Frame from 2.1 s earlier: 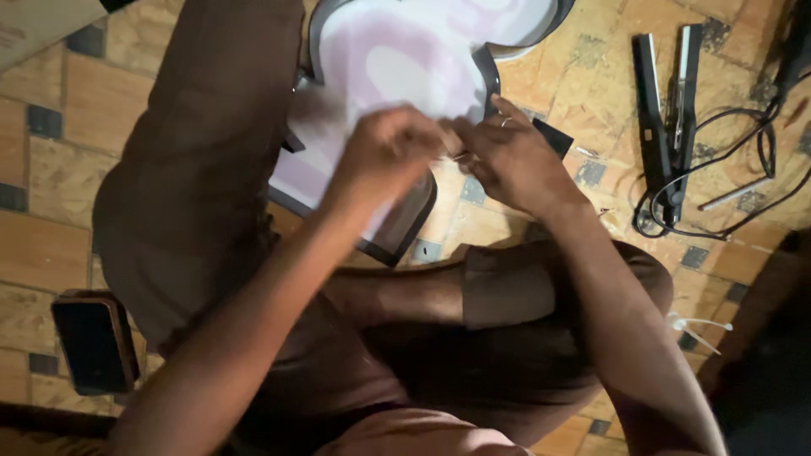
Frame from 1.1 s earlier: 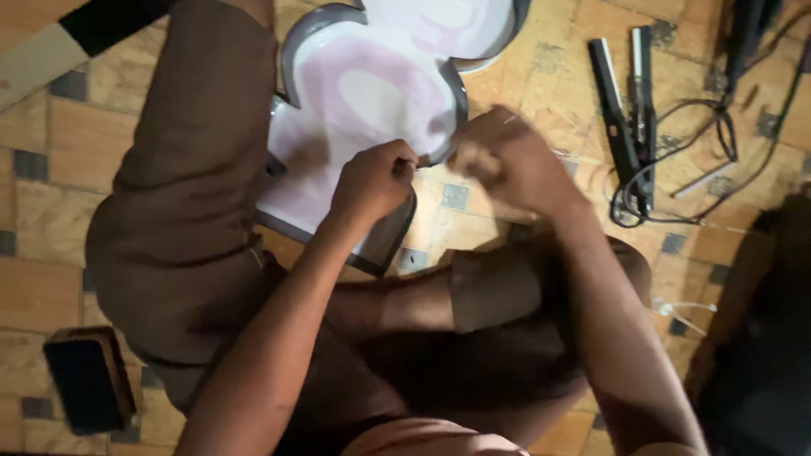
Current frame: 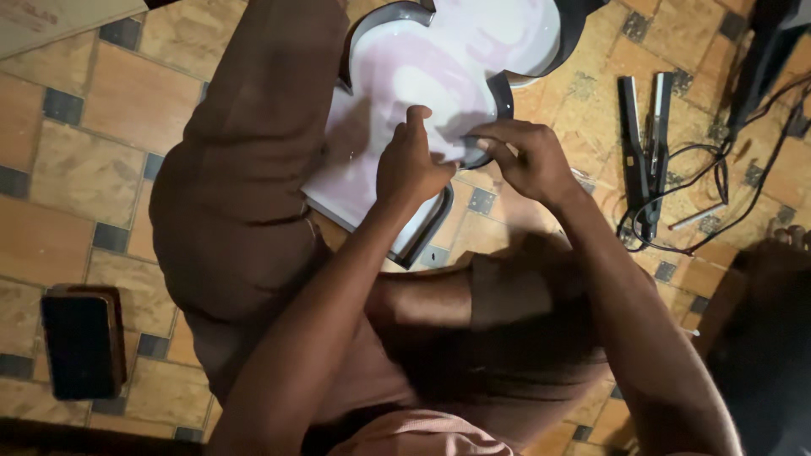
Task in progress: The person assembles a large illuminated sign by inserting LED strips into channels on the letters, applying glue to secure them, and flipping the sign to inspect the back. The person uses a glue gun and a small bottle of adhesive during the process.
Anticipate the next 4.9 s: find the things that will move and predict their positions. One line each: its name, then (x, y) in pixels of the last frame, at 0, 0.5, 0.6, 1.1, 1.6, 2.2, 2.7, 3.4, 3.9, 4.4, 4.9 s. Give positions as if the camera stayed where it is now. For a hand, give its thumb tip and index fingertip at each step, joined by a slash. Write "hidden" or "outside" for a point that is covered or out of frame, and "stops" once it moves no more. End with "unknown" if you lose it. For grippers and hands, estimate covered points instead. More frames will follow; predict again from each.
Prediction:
larger black acrylic piece: (476, 147) (454, 169) (451, 170) (443, 174) (438, 172) (438, 163) (453, 152) (542, 95) (540, 95) (530, 153) (465, 150)
left hand: (451, 166)/(427, 115) (436, 189)/(433, 141) (437, 191)/(435, 145) (435, 201)/(433, 154) (429, 205)/(428, 155) (430, 193)/(429, 147) (437, 183)/(433, 139) (437, 184)/(460, 146) (437, 190)/(451, 150) (436, 189)/(438, 155) (449, 186)/(450, 143)
right hand: (481, 145)/(473, 130) (464, 182)/(458, 168) (457, 188)/(455, 168) (448, 187)/(445, 171) (441, 186)/(442, 166) (449, 178)/(442, 160) (485, 150)/(463, 141) (572, 92)/(560, 86) (571, 93)/(558, 89) (554, 136)/(552, 131) (474, 175)/(473, 147)

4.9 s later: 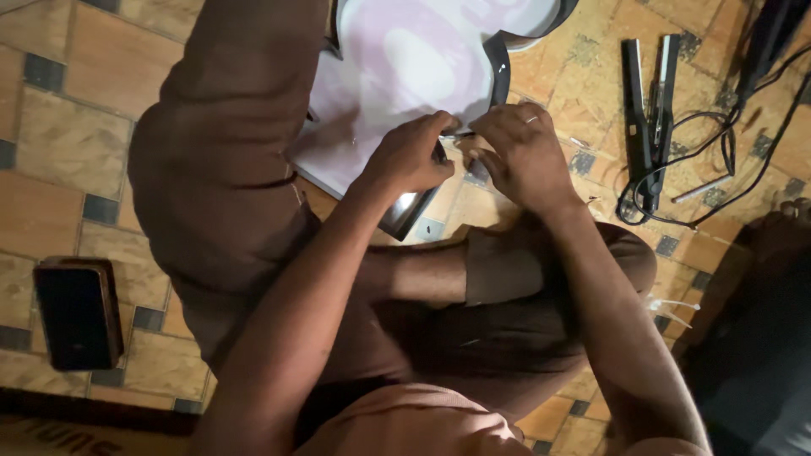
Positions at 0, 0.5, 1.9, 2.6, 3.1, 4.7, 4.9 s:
larger black acrylic piece: (466, 132) hidden (555, 146) stops
left hand: (451, 169)/(451, 125) (452, 169)/(458, 131) (422, 193)/(428, 169) (416, 220)/(419, 197) (307, 207)/(307, 204) unknown
right hand: (475, 157)/(474, 128) (492, 148)/(492, 121) (542, 317)/(567, 306) (539, 316)/(571, 298) (605, 302)/(637, 285) (489, 308)/(490, 309) (456, 323)/(459, 324)

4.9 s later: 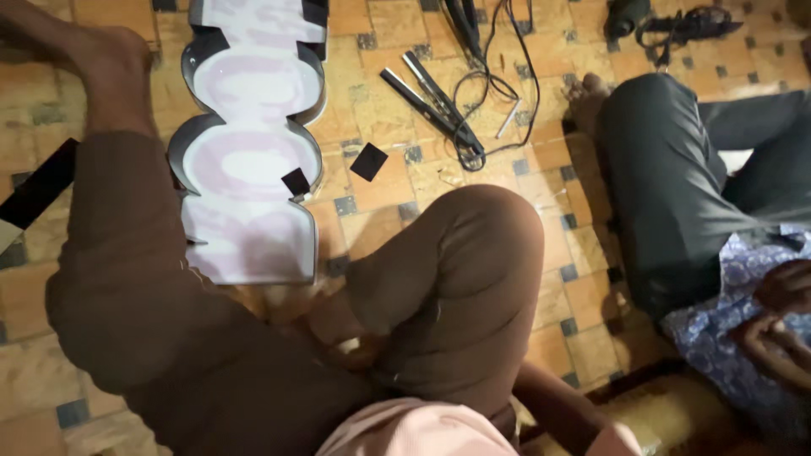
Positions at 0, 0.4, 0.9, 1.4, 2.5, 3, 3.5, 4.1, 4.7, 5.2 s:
smaller black acrylic piece: (297, 182) (297, 182) (297, 182) (325, 225) (315, 237) (321, 235) (313, 232) (327, 235) (332, 242) (320, 242)
white pencil: (508, 118) (508, 118) (540, 154) (334, 167) (346, 166) (328, 220) (326, 218) (331, 190) (340, 232) (346, 235)
left hand: outside outside (263, 295)/(257, 280) (324, 238)/(319, 214) (339, 250)/(332, 240) (342, 250)/(333, 233) (341, 235)/(334, 237) (349, 245)/(339, 241) (352, 255)/(338, 247) (348, 249)/(337, 247)
right hand: (456, 356)/(460, 356) (516, 126)/(527, 123) (552, 160)/(558, 147) (361, 187)/(356, 179) (360, 180)/(355, 174) (350, 225)/(334, 218) (347, 223)/(336, 219) (339, 203)/(340, 196) (363, 245)/(345, 236) (369, 241)/(346, 237)

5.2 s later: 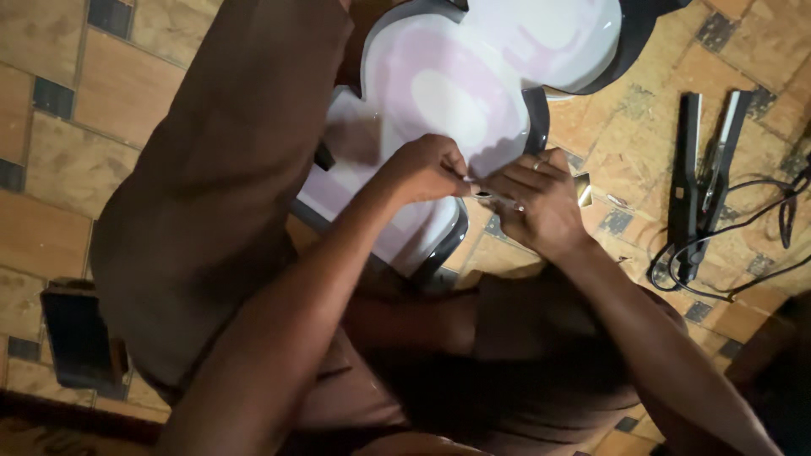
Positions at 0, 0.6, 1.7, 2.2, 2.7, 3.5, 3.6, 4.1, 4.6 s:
smaller black acrylic piece: (456, 171) (448, 170) (459, 220) (462, 219) (459, 192) (456, 148) (450, 145) (455, 148) hidden
white pencil: (499, 200) (490, 193) (499, 246) (505, 250) (492, 214) (482, 155) (478, 154) (481, 156) (529, 142)
left hand: (471, 193)/(459, 179) (462, 189)/(457, 179) (413, 239)/(416, 230) (400, 243)/(401, 244) (443, 204)/(457, 172) (449, 148)/(452, 117) (450, 144)/(443, 113) (453, 154)/(438, 120) (461, 152)/(440, 120)
right hand: (501, 208)/(485, 187) (485, 200)/(479, 183) (492, 247)/(478, 211) (495, 241)/(476, 213) (486, 212)/(477, 192) (477, 167)/(474, 150) (478, 166)/(474, 151) (480, 165)/(474, 150) (516, 141)/(511, 147)

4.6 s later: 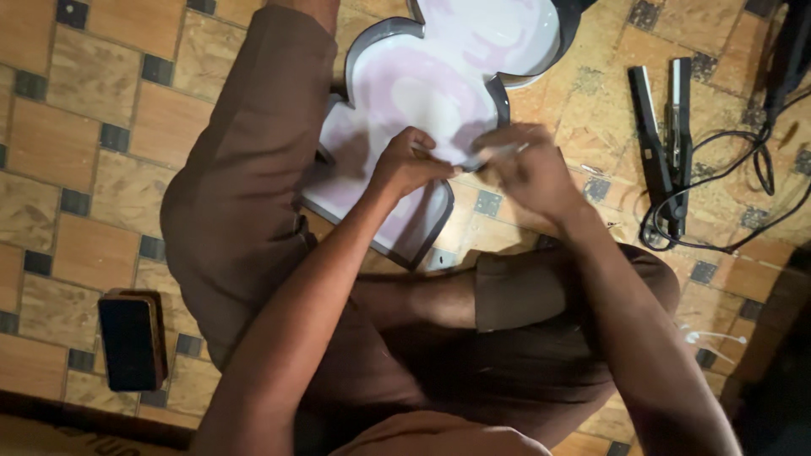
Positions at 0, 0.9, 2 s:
white pencil: (504, 149) (576, 165) hidden
small glue bottle with nozzle: (691, 336) (691, 336) (560, 171)
left hand: (453, 172)/(432, 148) (433, 161)/(416, 139) (468, 158)/(455, 162)
right hand: (493, 150)/(490, 157) (654, 351)/(665, 361) (570, 177)/(572, 163)

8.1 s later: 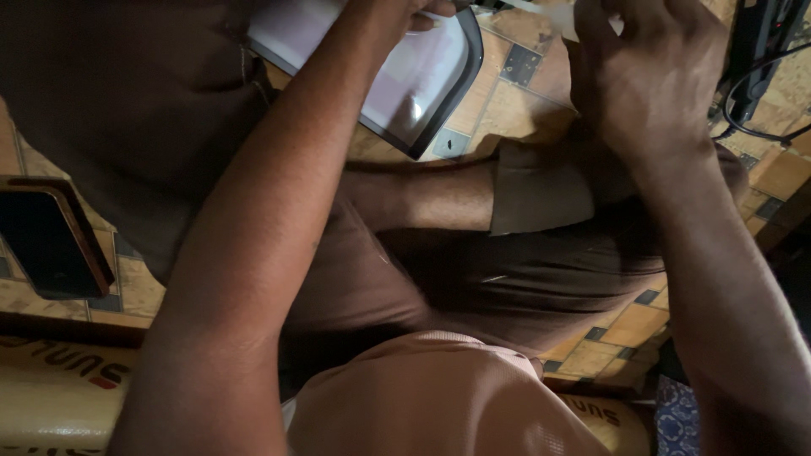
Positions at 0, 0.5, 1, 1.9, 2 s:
small glue bottle with nozzle: (568, 19) (643, 31) (651, 33) hidden hidden
right hand: (602, 19)/(597, 2) (635, 47)/(654, 16) (632, 59)/(663, 28) unknown

